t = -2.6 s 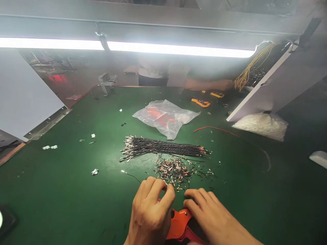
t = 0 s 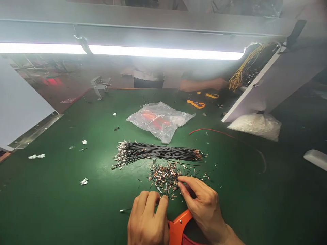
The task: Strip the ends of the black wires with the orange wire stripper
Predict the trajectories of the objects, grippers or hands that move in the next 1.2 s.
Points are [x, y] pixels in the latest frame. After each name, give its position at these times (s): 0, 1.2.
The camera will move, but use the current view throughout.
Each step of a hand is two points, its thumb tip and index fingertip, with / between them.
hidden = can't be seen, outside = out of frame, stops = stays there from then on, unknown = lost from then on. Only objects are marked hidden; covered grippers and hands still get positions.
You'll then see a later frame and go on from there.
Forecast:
orange wire stripper: [177, 229] [187, 182]
single black wire: [128, 210] [140, 183]
left hand: [158, 202]/[166, 202] [134, 191]/[135, 187]
right hand: [183, 183]/[178, 185] [200, 211]/[186, 201]

